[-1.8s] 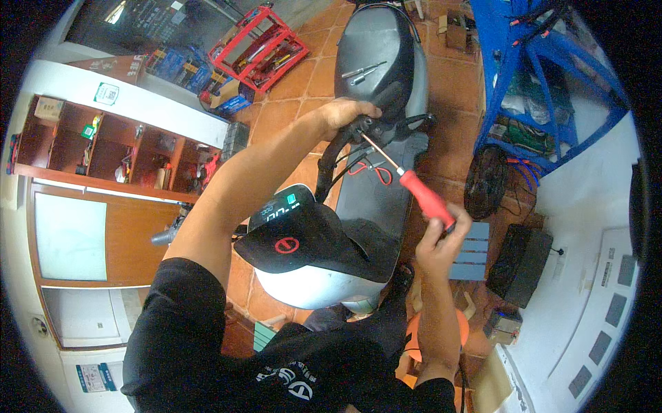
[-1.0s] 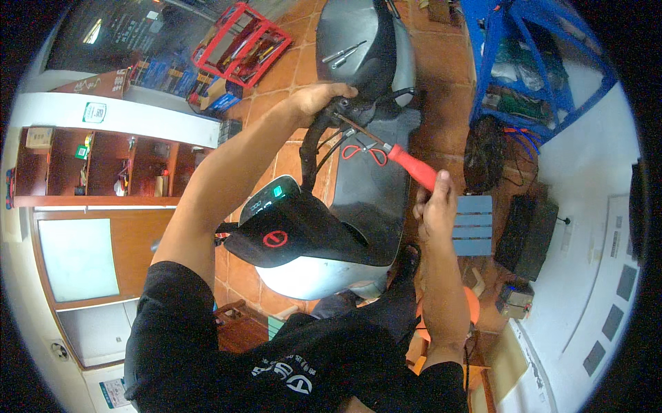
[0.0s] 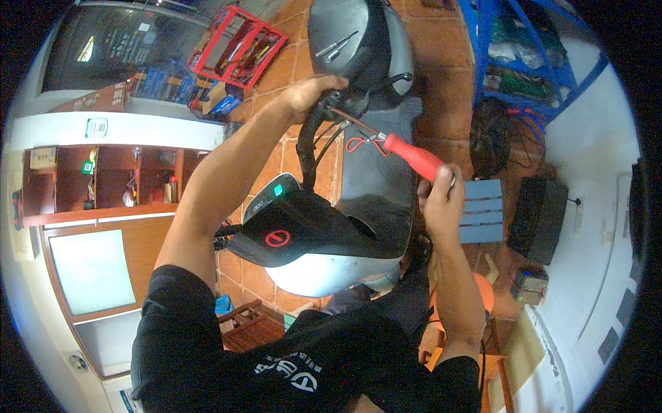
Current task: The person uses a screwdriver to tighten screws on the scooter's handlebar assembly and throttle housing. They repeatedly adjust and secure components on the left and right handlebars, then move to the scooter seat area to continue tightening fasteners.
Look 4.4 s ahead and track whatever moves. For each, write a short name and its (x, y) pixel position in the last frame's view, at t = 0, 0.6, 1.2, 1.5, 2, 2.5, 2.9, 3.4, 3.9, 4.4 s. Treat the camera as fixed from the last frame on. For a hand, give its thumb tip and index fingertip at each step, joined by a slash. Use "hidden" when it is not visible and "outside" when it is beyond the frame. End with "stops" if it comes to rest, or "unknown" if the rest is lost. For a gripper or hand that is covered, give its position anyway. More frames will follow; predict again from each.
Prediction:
left hand: (348, 82)/(350, 94) (342, 84)/(341, 82) (345, 87)/(343, 86) stops
right hand: (428, 175)/(437, 165) (428, 182)/(443, 166) (415, 192)/(435, 174) (439, 173)/(453, 162) (431, 175)/(441, 163) (434, 176)/(445, 163) (439, 170)/(450, 158) (427, 180)/(446, 161) (419, 175)/(435, 162) (425, 180)/(437, 169)

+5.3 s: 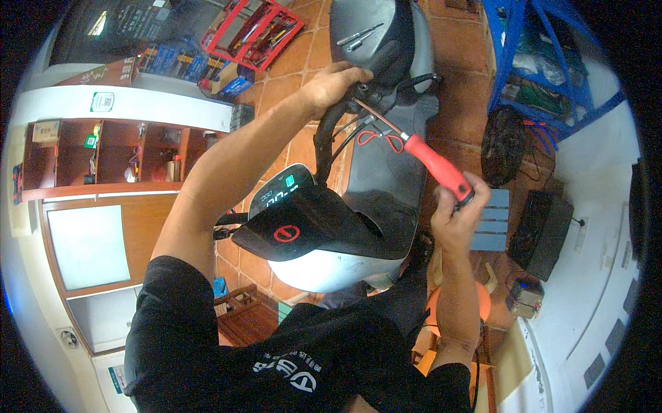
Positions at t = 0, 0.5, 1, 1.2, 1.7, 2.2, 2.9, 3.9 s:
right hand: (454, 180)/(468, 168) (470, 170)/(458, 171) (452, 185)/(470, 166) (446, 185)/(460, 174) (447, 183)/(457, 172) (452, 176)/(469, 164) (432, 188)/(454, 171) (440, 165)/(446, 154)

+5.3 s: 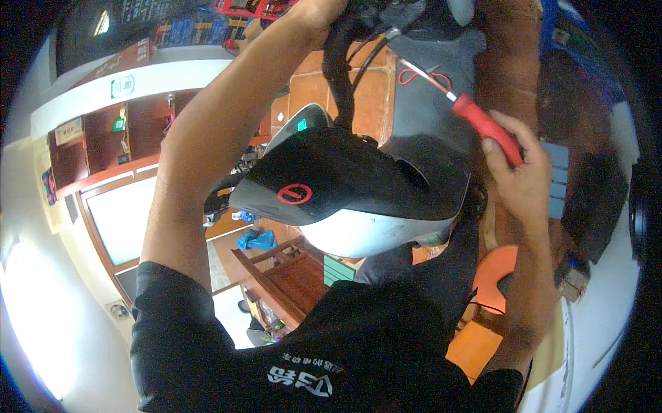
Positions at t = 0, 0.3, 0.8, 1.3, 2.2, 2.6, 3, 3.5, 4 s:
red-handled screwdriver: (463, 105) (458, 83) (462, 84) (464, 80) (455, 76) (454, 78) (448, 75) (448, 83) (452, 81)
scooter handlebar with dashboard: (299, 151) (302, 148) (317, 133) (318, 136) (316, 151) (312, 152) stops
left hand: outside outside outside outside outside/(395, 2) outside/(391, 10) stops
right hand: (488, 141)/(495, 116) (482, 121)/(490, 95) (482, 126)/(495, 103) (484, 121)/(491, 102) (480, 113)/(483, 82) (472, 109)/(479, 80) (474, 110)/(476, 76) (467, 110)/(471, 86) (470, 104)/(471, 86)

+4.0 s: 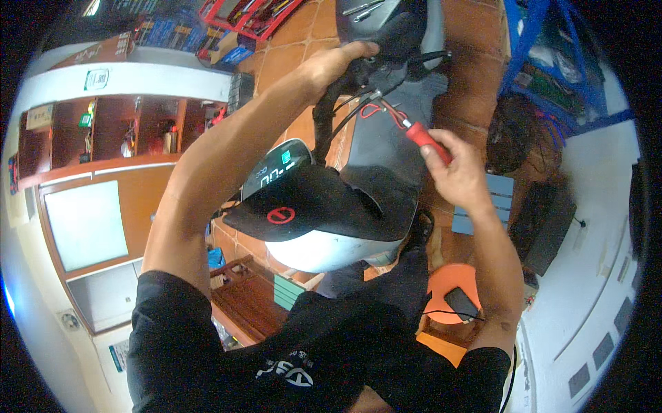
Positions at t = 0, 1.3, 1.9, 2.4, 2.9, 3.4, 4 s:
red-handled screwdriver: (414, 130) (419, 126) (418, 123) (418, 121) (426, 122) (455, 164) (354, 318)
scooter handlebar with dashboard: (281, 179) (297, 177) (294, 176) (295, 177) (301, 179) (276, 187) (276, 187)
left hand: (373, 49)/(373, 63) (376, 43)/(383, 64) (376, 46)/(378, 63) (378, 48)/(375, 60) (381, 54)/(367, 65) (208, 77)/(204, 33) (188, 290)/(185, 276)
right hand: (426, 149)/(429, 134) (432, 157)/(440, 132) (434, 156)/(440, 127) (430, 147)/(438, 122) (435, 145)/(435, 133) (461, 195)/(463, 174) (344, 338)/(359, 318)

